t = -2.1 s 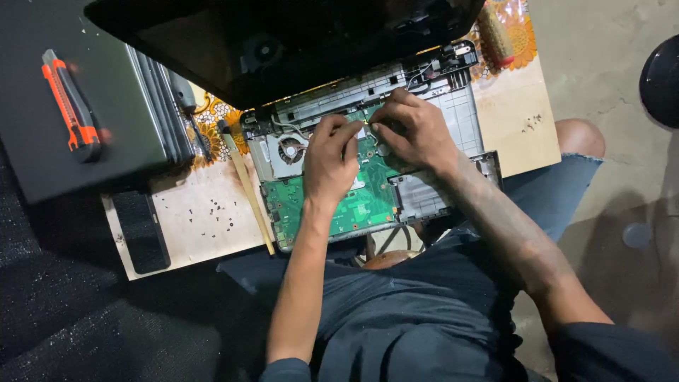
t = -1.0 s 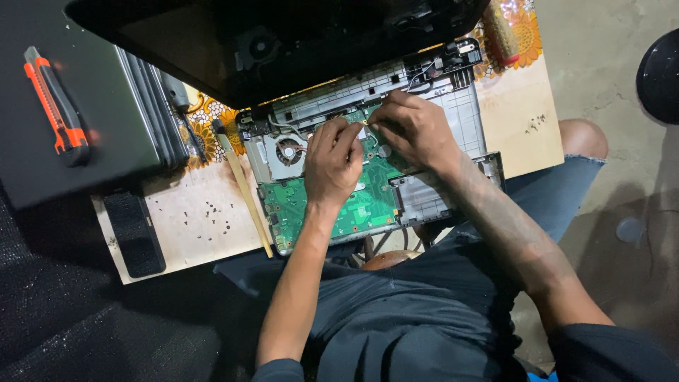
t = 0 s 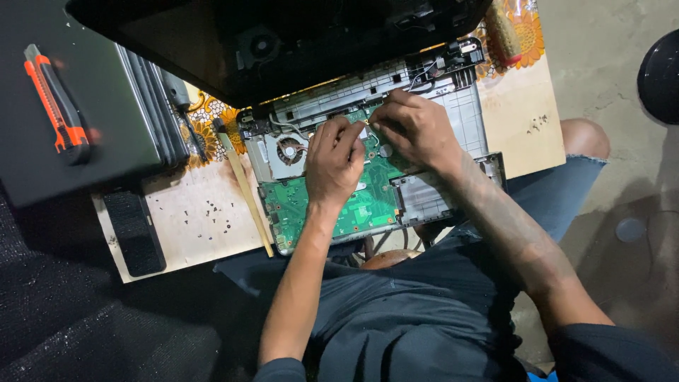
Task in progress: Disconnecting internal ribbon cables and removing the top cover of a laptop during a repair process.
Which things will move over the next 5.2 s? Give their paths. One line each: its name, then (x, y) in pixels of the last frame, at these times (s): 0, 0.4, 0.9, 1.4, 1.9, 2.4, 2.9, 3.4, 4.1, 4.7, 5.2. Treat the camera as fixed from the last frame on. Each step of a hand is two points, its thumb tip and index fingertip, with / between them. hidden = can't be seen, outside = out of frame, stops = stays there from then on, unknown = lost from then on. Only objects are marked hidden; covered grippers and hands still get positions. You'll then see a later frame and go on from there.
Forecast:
thin antenna wire: (367, 124) (369, 123) (368, 124) (367, 123) (371, 134) stops
left hand: (355, 133)/(364, 127) (356, 133)/(366, 127) (361, 137)/(366, 129) (361, 136)/(366, 127) (354, 136)/(361, 129) (369, 144)/(365, 139) (371, 141)/(369, 143) (369, 147)/(365, 149) (374, 142)/(369, 149) (370, 139)/(368, 139) (366, 140)/(366, 138)
right hand: (377, 124)/(374, 119) (377, 127)/(373, 119) (376, 128)/(372, 120) (375, 127)/(372, 119) (382, 144)/(379, 135) (379, 139)/(378, 136) (379, 135)/(377, 134) (378, 144)/(382, 141) (384, 139)/(382, 138) (384, 143)/(377, 136) (378, 143)/(383, 136)

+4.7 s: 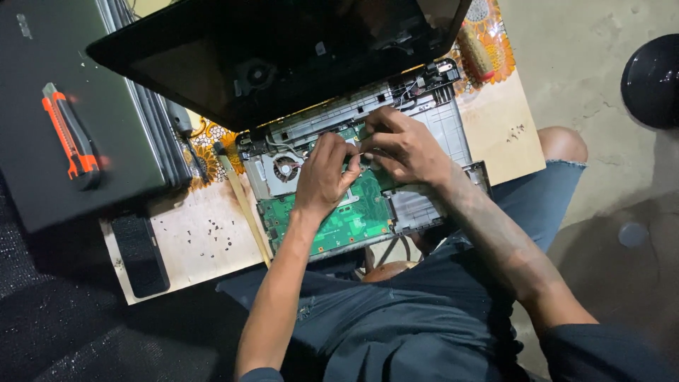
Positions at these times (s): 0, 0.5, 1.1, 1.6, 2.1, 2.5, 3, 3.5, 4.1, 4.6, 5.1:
thin antenna wire: (360, 152) (359, 150) (357, 145) (360, 148) (359, 148) (359, 147) (357, 141) (357, 137) (357, 136) (359, 134) (364, 136)
right hand: (370, 156)/(364, 150) (364, 157)/(370, 150) (361, 150)/(377, 149) (362, 150)/(364, 144) (360, 152)/(359, 146) (358, 158)/(361, 149) (360, 152)/(365, 140) (360, 146)/(361, 140) (369, 148)/(363, 140) (367, 148)/(365, 140) (444, 119)/(424, 112)

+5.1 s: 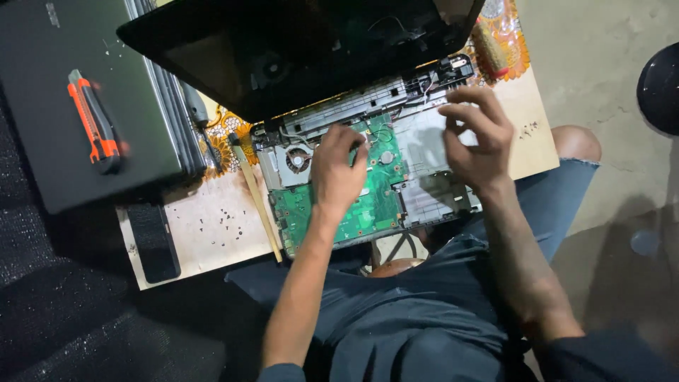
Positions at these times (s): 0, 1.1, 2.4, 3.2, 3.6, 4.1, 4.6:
thin antenna wire: (375, 133) (403, 110) (392, 118) (397, 110) (403, 108) stops
left hand: (365, 148)/(363, 144) (383, 161)/(377, 143) (381, 159)/(373, 143) (408, 140)/(397, 114) (404, 140)/(400, 110) stops
right hand: (455, 118)/(436, 110) (426, 135)/(417, 116) (404, 110)/(401, 109) (400, 108)/(398, 107) (419, 102)/(397, 77) (417, 102)/(410, 90) (418, 99)/(396, 85)

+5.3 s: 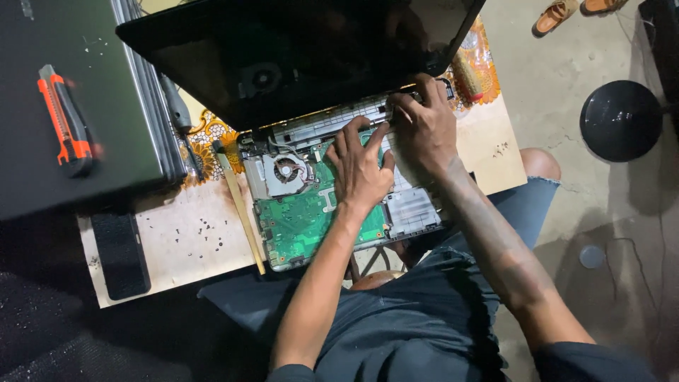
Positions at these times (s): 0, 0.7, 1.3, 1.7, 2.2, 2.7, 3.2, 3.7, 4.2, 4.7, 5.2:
thin antenna wire: (390, 122) (387, 123) (388, 122) (388, 122) (377, 125) (374, 125) (376, 125) (377, 128) (386, 130) stops
left hand: (387, 154)/(386, 128) (384, 151)/(384, 128) (384, 150)/(384, 127) (384, 151)/(383, 128) (381, 151)/(380, 128) (380, 150)/(377, 128) (381, 151)/(377, 130) (379, 151)/(376, 129) (383, 154)/(385, 142) (376, 151)/(379, 128) (253, 263)/(247, 248)
right hand: (396, 103)/(392, 101) (396, 117)/(401, 115) (393, 115)/(402, 112) (397, 108)/(402, 109) (391, 116)/(380, 112) (387, 115)/(384, 114) (393, 116)/(388, 114) (471, 117)/(467, 107) (449, 94)/(458, 67) (447, 87)/(444, 75) (462, 99)/(455, 78)

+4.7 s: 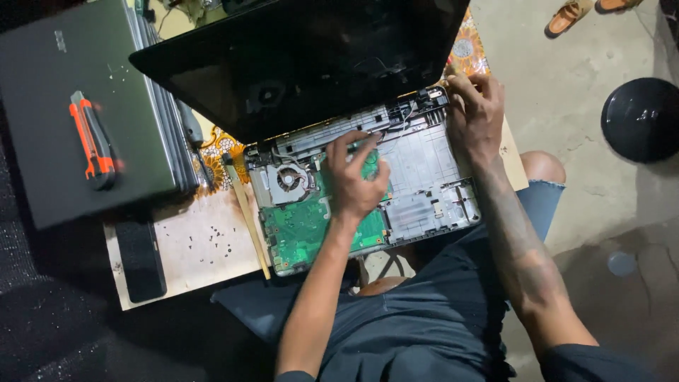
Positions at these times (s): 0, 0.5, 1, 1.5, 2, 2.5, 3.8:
left hand: (378, 158)/(381, 137) (261, 265)/(255, 251) (264, 277)/(260, 263) (372, 192)/(362, 172) (372, 191)/(361, 170) (381, 186)/(359, 158) (293, 209)/(274, 167)
right hand: (450, 95)/(445, 83) (465, 106)/(456, 86) stops

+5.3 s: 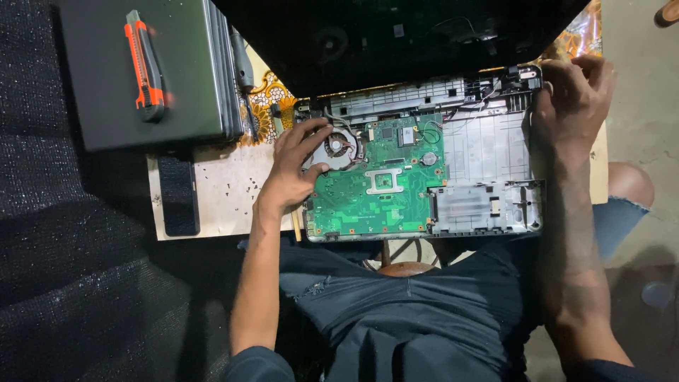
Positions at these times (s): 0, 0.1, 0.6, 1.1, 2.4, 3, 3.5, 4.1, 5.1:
left hand: (335, 168)/(333, 130) (331, 173)/(332, 129) (343, 166)/(329, 128) (351, 168)/(329, 125) (339, 174)/(329, 126) (310, 178)/(290, 134) (342, 179)/(316, 160) (345, 180)/(318, 163) (322, 163)/(322, 119)
right hand: (548, 88)/(544, 66) (549, 89)/(544, 66) (548, 87)/(541, 66) (572, 72)/(564, 65) (564, 79)/(557, 64) (553, 74)/(553, 68) (557, 75)/(554, 75) (557, 79)/(551, 77) (554, 71)/(552, 73)

